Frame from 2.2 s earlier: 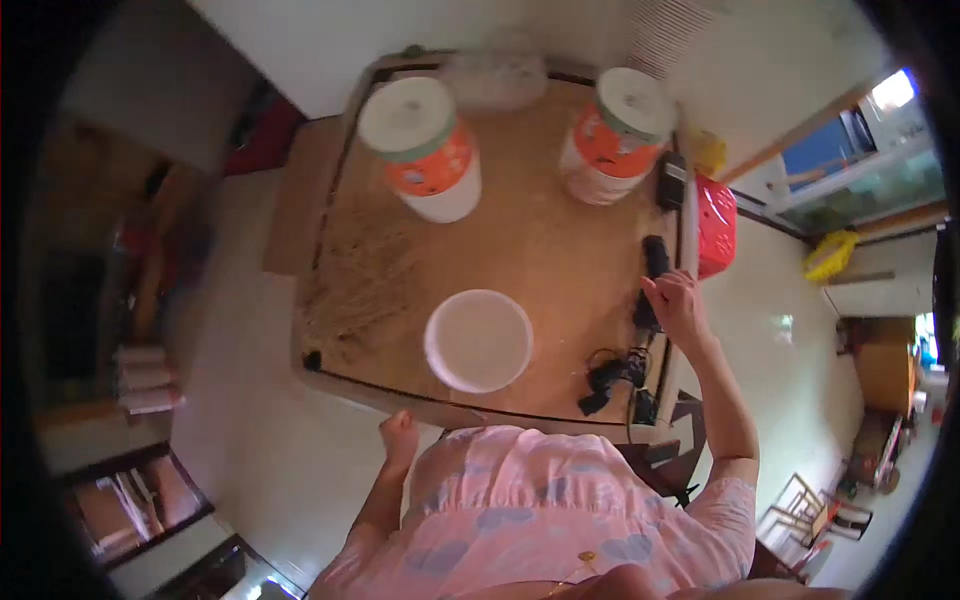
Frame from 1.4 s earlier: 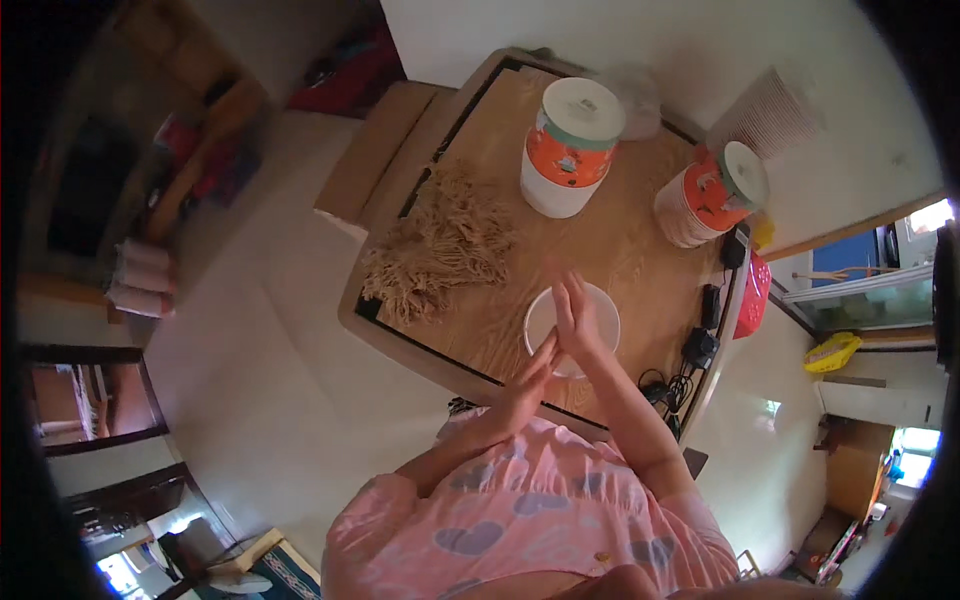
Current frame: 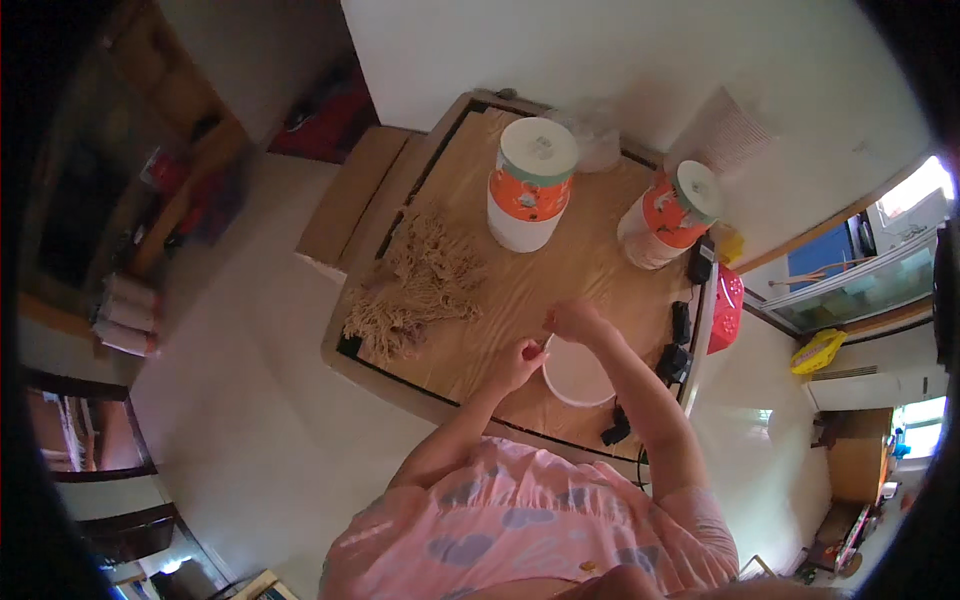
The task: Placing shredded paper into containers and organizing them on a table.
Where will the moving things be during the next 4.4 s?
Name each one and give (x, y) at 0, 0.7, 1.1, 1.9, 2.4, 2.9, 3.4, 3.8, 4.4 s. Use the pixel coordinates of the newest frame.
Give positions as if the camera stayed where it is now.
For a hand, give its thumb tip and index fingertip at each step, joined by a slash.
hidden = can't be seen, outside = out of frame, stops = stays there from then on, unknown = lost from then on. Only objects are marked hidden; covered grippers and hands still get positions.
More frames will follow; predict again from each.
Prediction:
white paper bucket: (579, 369) (568, 404) (559, 405) stops
right hand: (546, 324)/(554, 317) (558, 355)/(556, 349) (561, 353)/(555, 343) (566, 347)/(565, 352) (562, 352)/(562, 359) (560, 352)/(560, 360) (555, 354)/(555, 351) stops

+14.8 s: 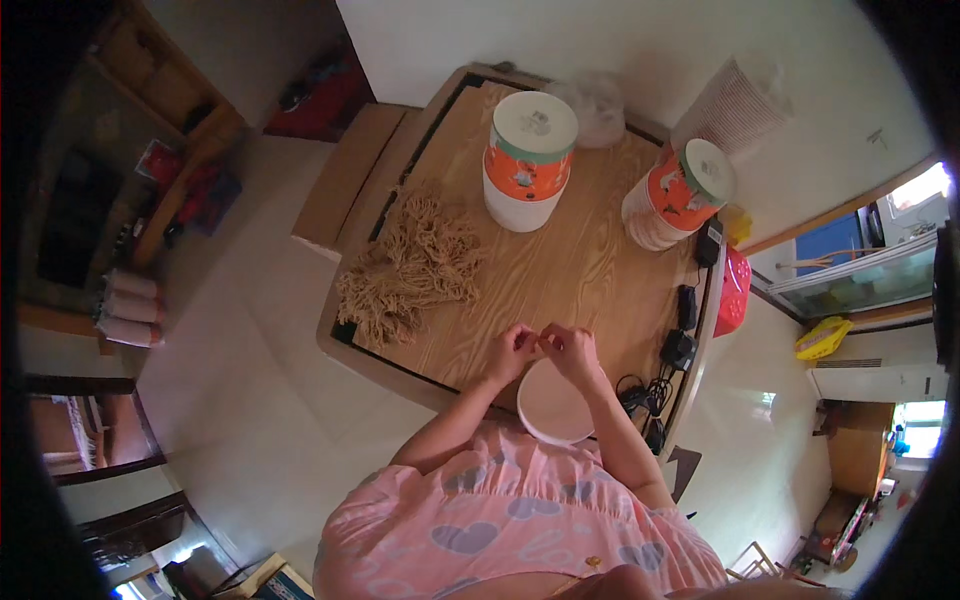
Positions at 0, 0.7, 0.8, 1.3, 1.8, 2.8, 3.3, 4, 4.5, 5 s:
single piece of tan twine: (538, 340) (543, 335) (542, 336) (551, 324) (549, 324) (550, 337) (547, 338) (548, 352) stops
left hand: (534, 338)/(533, 337) (535, 327)/(539, 330) (535, 327)/(539, 331) (545, 322)/(545, 321) (543, 324)/(542, 324) (546, 330)/(547, 326) (543, 329)/(542, 325) (542, 354)/(529, 335) (546, 360)/(537, 359) (540, 345)/(541, 338)
right hand: (545, 341)/(549, 339) (549, 337)/(554, 335) (549, 337)/(553, 335) (555, 323)/(552, 327) (558, 324)/(556, 328) (555, 335)/(551, 342) (554, 339)/(552, 347) (559, 342)/(557, 349) (560, 342)/(559, 347) (559, 353)/(560, 352)

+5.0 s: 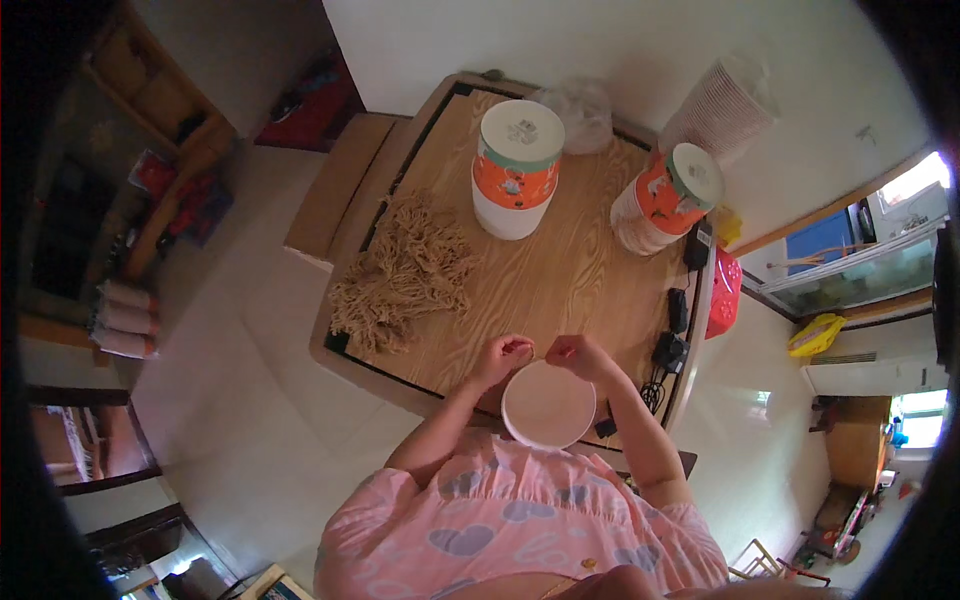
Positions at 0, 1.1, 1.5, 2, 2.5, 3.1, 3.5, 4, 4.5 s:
white paper bucket: (549, 405) (555, 408) (556, 407) (549, 401) (550, 402) (550, 401) (544, 402) (537, 401) (519, 385)
left hand: (531, 352)/(531, 345) (542, 358)/(546, 356) (544, 361)/(551, 360) (550, 335)/(551, 335) (550, 338)/(549, 337) (549, 343)/(548, 340) (505, 352)/(499, 346) (504, 374)/(502, 366) (498, 342)/(503, 336)
right hand: (550, 360)/(551, 358) (562, 340)/(560, 344) (565, 344)/(564, 349) (562, 345)/(561, 351) (554, 349)/(561, 356) (555, 355)/(560, 361) (552, 343)/(550, 356) (543, 343)/(541, 350) (555, 341)/(549, 360)

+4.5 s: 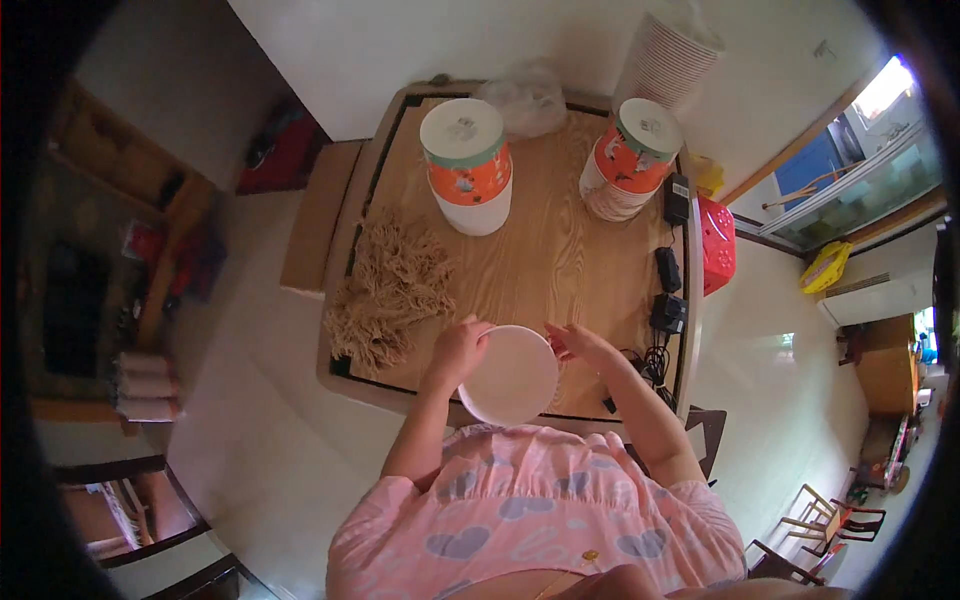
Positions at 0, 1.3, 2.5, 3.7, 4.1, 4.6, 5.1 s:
white paper bucket: (509, 375) (520, 330) stops
single piece of tan twine: hidden (562, 286) (488, 350) (487, 343) (487, 344) (486, 342) (484, 320)
left hand: (483, 337)/(487, 331) (547, 306)/(555, 292) (479, 345)/(482, 344) (483, 338)/(484, 352) (480, 338)/(483, 351) (482, 342)/(481, 347) (464, 315)/(465, 312)
right hand: (544, 326)/(543, 345) (582, 287)/(573, 290) (492, 348)/(496, 350) (493, 346)/(497, 347) (494, 344)/(497, 345) (494, 346)/(498, 347) (490, 327)/(494, 328)

